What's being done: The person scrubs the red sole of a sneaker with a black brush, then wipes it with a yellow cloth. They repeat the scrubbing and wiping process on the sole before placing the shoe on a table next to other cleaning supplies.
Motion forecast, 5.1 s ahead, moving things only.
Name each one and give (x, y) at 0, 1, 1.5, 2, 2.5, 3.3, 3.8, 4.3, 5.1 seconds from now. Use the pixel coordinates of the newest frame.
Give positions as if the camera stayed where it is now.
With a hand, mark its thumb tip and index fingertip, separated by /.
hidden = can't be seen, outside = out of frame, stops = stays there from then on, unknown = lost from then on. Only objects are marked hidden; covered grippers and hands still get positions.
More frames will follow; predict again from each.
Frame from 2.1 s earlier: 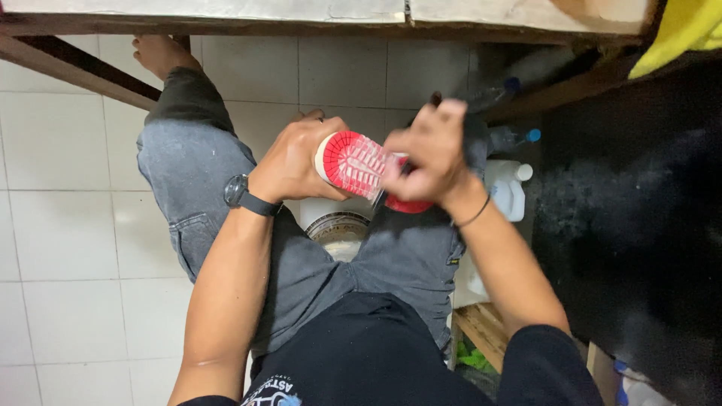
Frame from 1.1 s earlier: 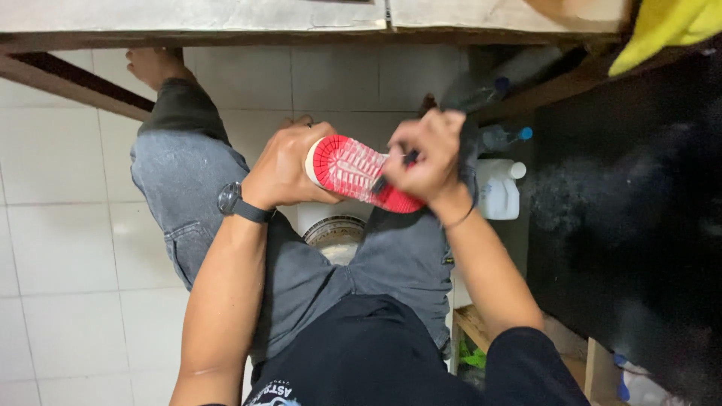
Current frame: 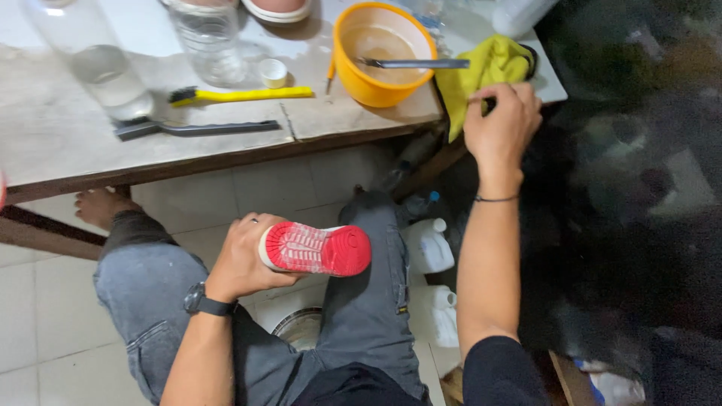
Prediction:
red-soled sneaker: (316, 249) (335, 246) (296, 237) (334, 244) (349, 246) (316, 246) (337, 243) (338, 245) (309, 247)
yellow cloth: (479, 74) (264, 248) (321, 211) (314, 257) (310, 240) (346, 258) (305, 246) (305, 247) (323, 249)
left hand: (304, 274)/(292, 231) (275, 237)/(274, 232) (301, 258)/(279, 224) (319, 268)/(299, 240) (319, 270)/(300, 240) (313, 271)/(295, 233) (308, 269)/(291, 241) (305, 260)/(290, 241) (306, 269)/(284, 244)
right hand: (480, 102)/(476, 98) (263, 274)/(288, 242) (326, 210)/(337, 217) (310, 274)/(303, 255) (279, 256)/(275, 251) (350, 251)/(339, 244) (287, 254)/(281, 245) (274, 255)/(269, 250) (312, 271)/(299, 262)

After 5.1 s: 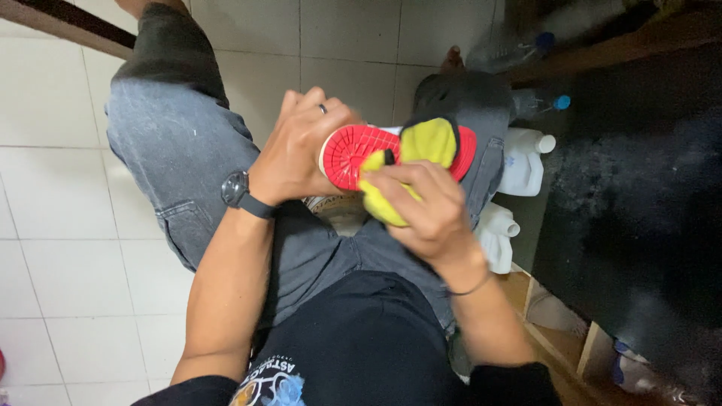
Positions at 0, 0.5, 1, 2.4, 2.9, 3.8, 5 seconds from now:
red-soled sneaker: (386, 153) (388, 152) (386, 155) (383, 162) (412, 160) (422, 156) (365, 220)
yellow cloth: (406, 167) (394, 167) (388, 172) (425, 187) (463, 198) outside outside
left hand: (373, 181)/(353, 138) (371, 185)/(354, 136) (367, 186)/(352, 138) (366, 183)/(368, 134) (384, 193)/(385, 109) (395, 189)/(394, 87) (345, 150)/(387, 114)
right hand: (381, 193)/(368, 176) (353, 188)/(351, 169) (337, 194)/(339, 178) (429, 169)/(431, 161) (483, 164)/(486, 155) outside outside

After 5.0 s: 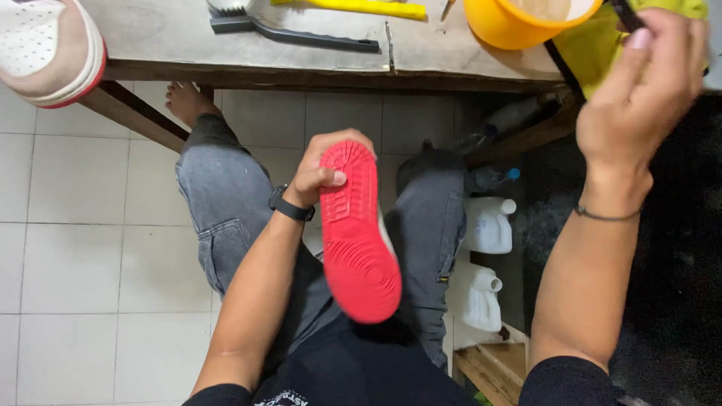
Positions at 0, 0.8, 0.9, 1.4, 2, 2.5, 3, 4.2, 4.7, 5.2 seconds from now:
red-soled sneaker: (357, 230) (344, 252) (346, 255) (342, 251) (340, 251) (343, 251) (341, 258) (341, 255) (341, 255) (345, 265)
black scrubbing brush: (626, 16) (396, 185) (365, 219) (399, 199) (398, 198) (371, 203) (349, 222) (362, 200) (380, 190) (380, 175)
left hand: (342, 176)/(369, 160) (330, 195)/(348, 210) (330, 198)/(349, 212) (321, 197)/(343, 212) (318, 197)/(338, 212) (324, 197)/(341, 210) (327, 201)/(343, 215) (323, 204)/(341, 212) (324, 201)/(344, 211) (343, 201)/(351, 220)
right hand: (648, 32)/(637, 28) (396, 168)/(405, 184) (356, 200)/(371, 219) (398, 184)/(408, 198) (396, 184)/(405, 197) (371, 182)/(380, 199) (337, 201)/(353, 216) (353, 186)/(366, 189) (373, 168)/(388, 173) (379, 157)/(386, 160)

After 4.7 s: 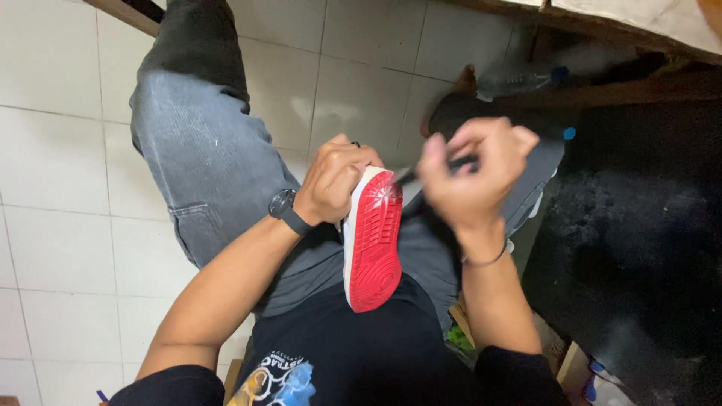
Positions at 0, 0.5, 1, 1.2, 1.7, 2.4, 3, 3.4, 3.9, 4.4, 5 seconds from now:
black scrubbing brush: (438, 170) (440, 147) (413, 191) (424, 189) (460, 155) (416, 198) (422, 202) (442, 200) (405, 229) (441, 196) (429, 205)
left hand: (358, 168)/(380, 182) (381, 169)/(385, 190) (373, 168)/(384, 191) (374, 167)/(386, 189) (370, 168)/(380, 190) (366, 168)/(382, 186) (362, 168)/(379, 185) stops
right hand: (434, 138)/(454, 151) (443, 121)/(454, 130) (404, 163)/(416, 165) (413, 161)/(427, 170) (450, 128)/(471, 129) (413, 171)/(425, 175) (422, 179)/(431, 180) (443, 180)/(456, 179) (404, 203)/(419, 202) (443, 175)/(459, 165) (429, 186)/(442, 176)

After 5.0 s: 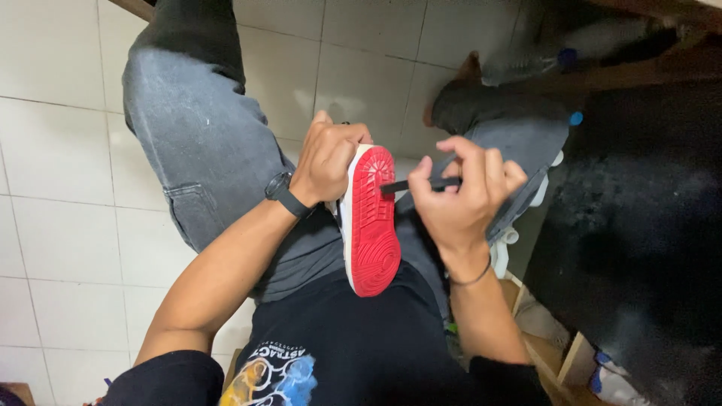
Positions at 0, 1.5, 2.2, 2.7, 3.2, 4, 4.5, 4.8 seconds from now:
black scrubbing brush: (424, 184) (422, 194) (395, 221) (428, 203) (405, 214) (402, 219) (435, 209) (434, 215)
right hand: (425, 164)/(438, 152) (422, 174)/(434, 159) (391, 198)/(404, 188) (434, 182)/(441, 168) (402, 193)/(411, 184) (399, 197)/(408, 185) (436, 192)/(450, 181) (434, 196)/(446, 187)

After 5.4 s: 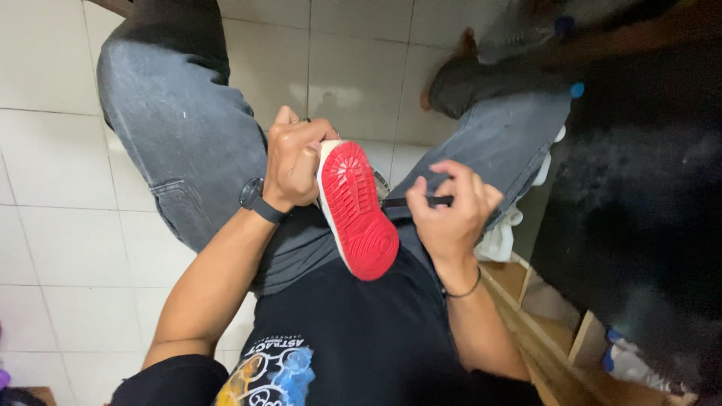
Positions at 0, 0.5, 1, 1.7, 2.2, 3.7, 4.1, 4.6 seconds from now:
black scrubbing brush: (420, 202) (388, 199) (415, 190) (387, 193) (399, 183) (410, 178) (421, 173) (396, 175)
right hand: (420, 184)/(433, 173) (386, 179)/(396, 171) (411, 166)/(425, 157) (383, 168)/(394, 160) (397, 158)/(412, 152) (408, 160)/(420, 144) (419, 155)/(437, 141) (393, 155)/(402, 143)

